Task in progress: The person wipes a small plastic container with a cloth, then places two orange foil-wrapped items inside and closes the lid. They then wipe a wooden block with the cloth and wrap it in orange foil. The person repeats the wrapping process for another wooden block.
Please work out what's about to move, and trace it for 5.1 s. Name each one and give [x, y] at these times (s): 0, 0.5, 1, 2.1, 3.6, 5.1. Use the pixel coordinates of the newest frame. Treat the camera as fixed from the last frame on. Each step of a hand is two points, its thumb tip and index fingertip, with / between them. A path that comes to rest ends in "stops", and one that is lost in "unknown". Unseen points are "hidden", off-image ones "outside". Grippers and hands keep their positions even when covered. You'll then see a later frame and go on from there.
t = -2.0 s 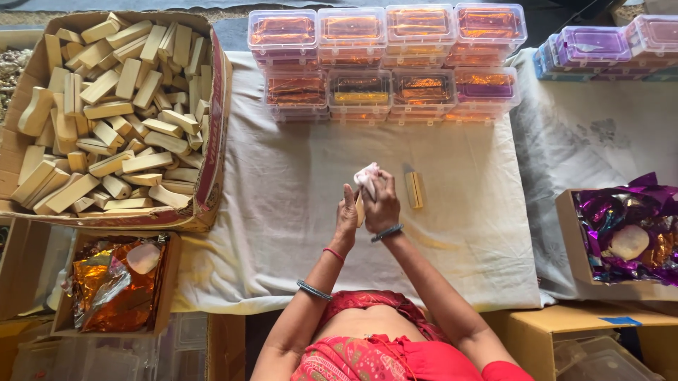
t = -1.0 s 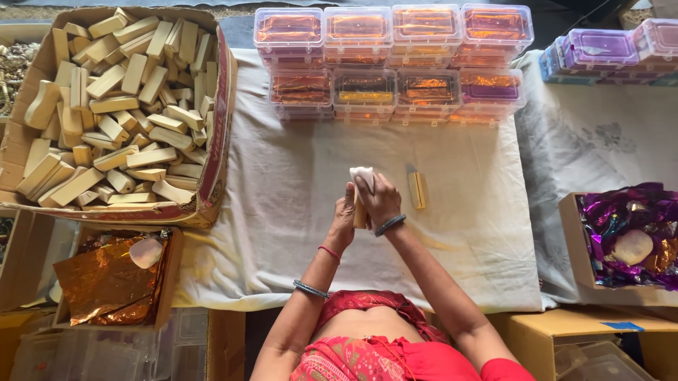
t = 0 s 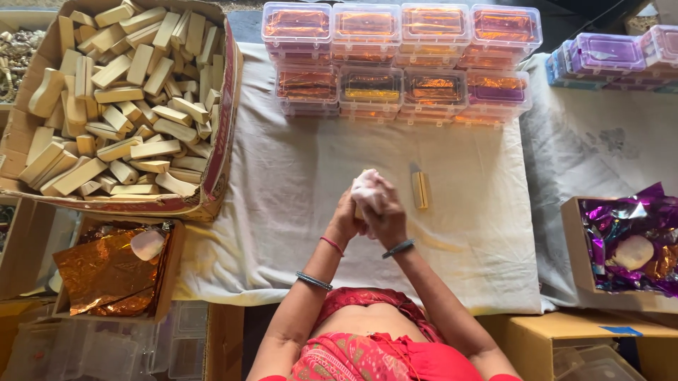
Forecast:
pale pink cloth: [367, 188] [368, 192] [421, 230] [417, 186] [363, 192] [380, 165]
grooved wooden block: [358, 208] [356, 199] [298, 194] [286, 196] stops
grooved wooden block: [421, 189] [421, 189] [421, 189] [412, 181] [355, 200] [368, 191]
left hand: [351, 178]/[369, 181] [351, 185]/[365, 192] [305, 191]/[298, 187] [419, 207]/[419, 162] [342, 178]/[368, 175] [351, 174]/[372, 177]
right hand: [375, 191]/[378, 182] [363, 195]/[371, 194] [428, 221]/[430, 212] [413, 192]/[421, 174] [360, 208]/[364, 190] [370, 184]/[372, 170]

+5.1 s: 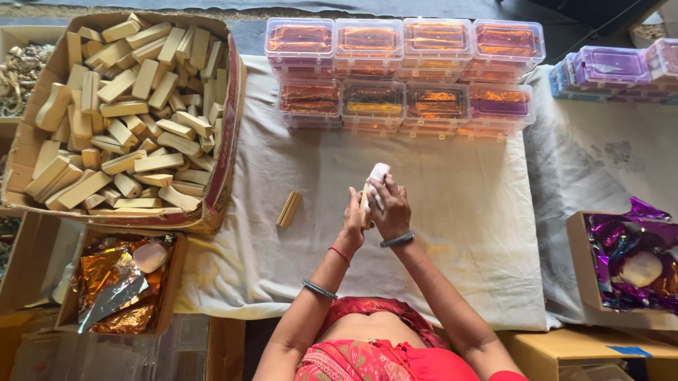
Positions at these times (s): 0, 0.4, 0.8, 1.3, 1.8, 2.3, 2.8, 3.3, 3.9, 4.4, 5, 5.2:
pale pink cloth: [377, 181] [385, 183] [360, 221] [368, 194] [366, 195] [372, 204] [366, 206] [413, 233] [443, 224] [445, 195] [451, 198] [452, 197]
grooved wooden block: [367, 205] [368, 208] [355, 199] [358, 210] [358, 199] [362, 188] [357, 195] [317, 201] [299, 204] [294, 212] stops
orange foil sheet: [114, 286] [114, 286] [114, 286] [114, 286] [114, 286] [114, 286] [114, 286] [114, 286] [114, 286] [114, 286] [128, 278] [133, 277]
left hand: [349, 188]/[371, 192] [370, 190]/[373, 208] [343, 186]/[360, 198] [354, 194]/[370, 197] [351, 187]/[371, 197] [359, 186]/[371, 204] [346, 190]/[349, 181] [319, 211]/[313, 196] [314, 216]/[301, 195] [241, 262]/[226, 252] [96, 284]/[56, 281] [77, 285]/[72, 283]
right hand: [367, 200]/[370, 186] [382, 181]/[385, 177] [355, 237]/[356, 222] [361, 208]/[362, 193] [357, 215]/[360, 198] [375, 185]/[374, 190] [354, 223]/[361, 208] [408, 227]/[411, 222] [437, 219]/[440, 215] [425, 214]/[441, 191] [434, 210]/[452, 188] [436, 210]/[453, 188]

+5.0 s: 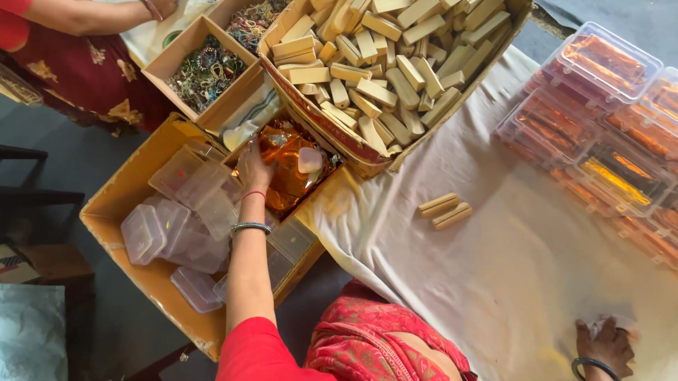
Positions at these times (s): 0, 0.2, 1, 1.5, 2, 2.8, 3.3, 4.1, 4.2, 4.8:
pale pink cloth: [606, 324] [608, 324] [622, 334] [625, 343] stops
grooved wooden block: [451, 216] [451, 216] [451, 216] [451, 216] [451, 216] [451, 216] [459, 230] [521, 257] [518, 258] [513, 258]
orange foil sheet: [286, 167] [288, 168] [474, 238] [487, 255] [491, 261] [509, 267] [509, 272] [499, 278] stops
left hand: [274, 158]/[256, 135] [263, 149]/[261, 145] [486, 273]/[492, 265] [492, 307]/[507, 282] [492, 281]/[494, 270] [497, 308]/[514, 279] [505, 301]/[515, 284] [497, 313]/[518, 285] stops
right hand: [577, 318]/[614, 315] [579, 320]/[617, 316] [591, 330]/[628, 322] [534, 308]/[555, 302] [530, 280]/[544, 263] [524, 280]/[531, 270] [465, 235]/[462, 225] [522, 269]/[526, 255] [523, 270]/[528, 256] [517, 268]/[520, 252]

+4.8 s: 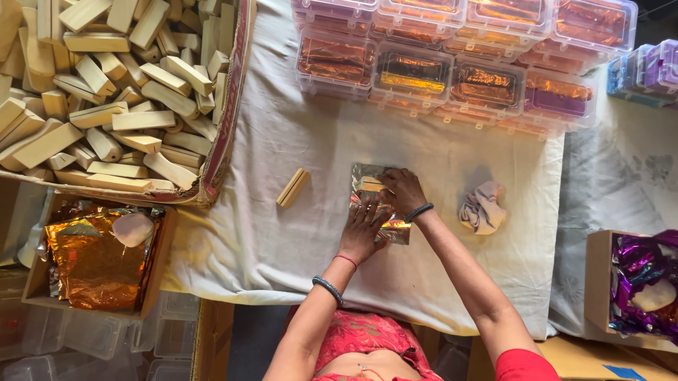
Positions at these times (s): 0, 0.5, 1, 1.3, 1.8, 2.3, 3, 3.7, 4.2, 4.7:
orange foil sheet: [380, 203] [381, 203] [380, 203] [379, 204] [381, 204] [381, 202] [374, 191] [396, 183] [390, 179] [388, 176]
left hand: [388, 241]/[390, 207] [389, 242]/[390, 208] [383, 238]/[390, 207] [379, 211]/[378, 191] [368, 201]/[376, 184] [366, 219]/[367, 198] [384, 220]/[384, 202] [386, 170]/[388, 156] [385, 197]/[390, 176] [385, 198]/[391, 175]
right hand: [383, 193]/[378, 177] [388, 181]/[387, 164] [392, 182]/[391, 178] [392, 189]/[392, 186] [385, 203]/[388, 195] [399, 190]/[401, 182] [389, 198]/[387, 185] [405, 182]/[405, 172] stops

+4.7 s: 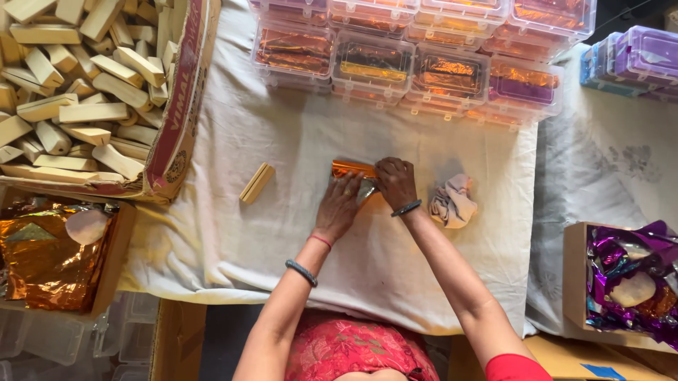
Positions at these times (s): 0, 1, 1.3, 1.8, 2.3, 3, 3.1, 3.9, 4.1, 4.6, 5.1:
orange foil sheet: [358, 177] [356, 186] [355, 187] [349, 193] [346, 199] [344, 210] [345, 209] [402, 159] [399, 160] [413, 168] [413, 168]
orange foil sheet: [51, 259] [51, 259] [51, 259] [51, 259] [51, 259] [51, 259] [51, 259] [51, 259] [51, 259] [53, 245] [57, 242]
left hand: [355, 200]/[360, 176] [354, 195]/[352, 183] [349, 201]/[354, 195] [371, 245]/[374, 219] [372, 249]/[374, 222] [362, 266]/[365, 243] [361, 266]/[365, 243] [352, 265]/[358, 251] [282, 245]/[279, 230] [78, 259]/[63, 255] [96, 248]/[85, 237]
right hand: [374, 180]/[374, 170] [370, 187]/[373, 181] [369, 190]/[369, 179] [368, 197]/[367, 191] [363, 202]/[363, 192] [360, 218]/[360, 205] [362, 217]/[360, 204] [416, 169]/[419, 166] [394, 189]/[399, 167] [381, 197]/[385, 183] [383, 198]/[389, 187]

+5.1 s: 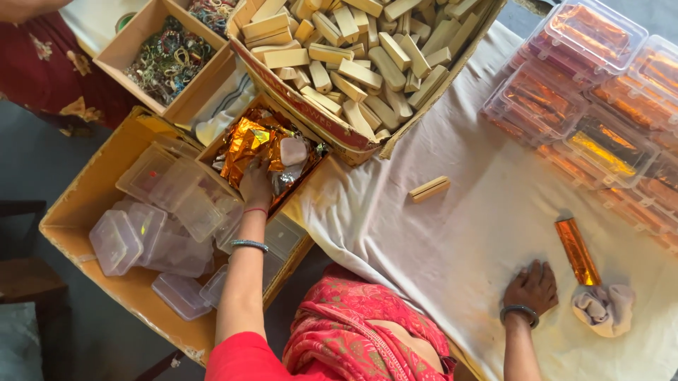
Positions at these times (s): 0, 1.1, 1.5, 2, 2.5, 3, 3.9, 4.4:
grooved wooden block: [429, 189] [429, 189] [429, 189] [429, 189] [429, 189] [429, 189] [436, 202] [442, 208]
orange foil sheet: [254, 151] [455, 232] [479, 271] [475, 272] [488, 262] [488, 261] [502, 258] [501, 252]
left hand: [271, 171]/[268, 158] [434, 224]/[444, 234] [483, 250]/[483, 264] [475, 211]/[470, 226] [492, 261]/[497, 254] [477, 269]/[490, 254] [483, 280]/[494, 252] [487, 278]/[500, 253]
right hand: [525, 269]/[536, 262] [512, 275]/[538, 269] [519, 282]/[544, 258] [498, 276]/[494, 276] [504, 265]/[504, 267] [497, 300]/[524, 286] [436, 214]/[430, 203] [440, 215]/[439, 204]

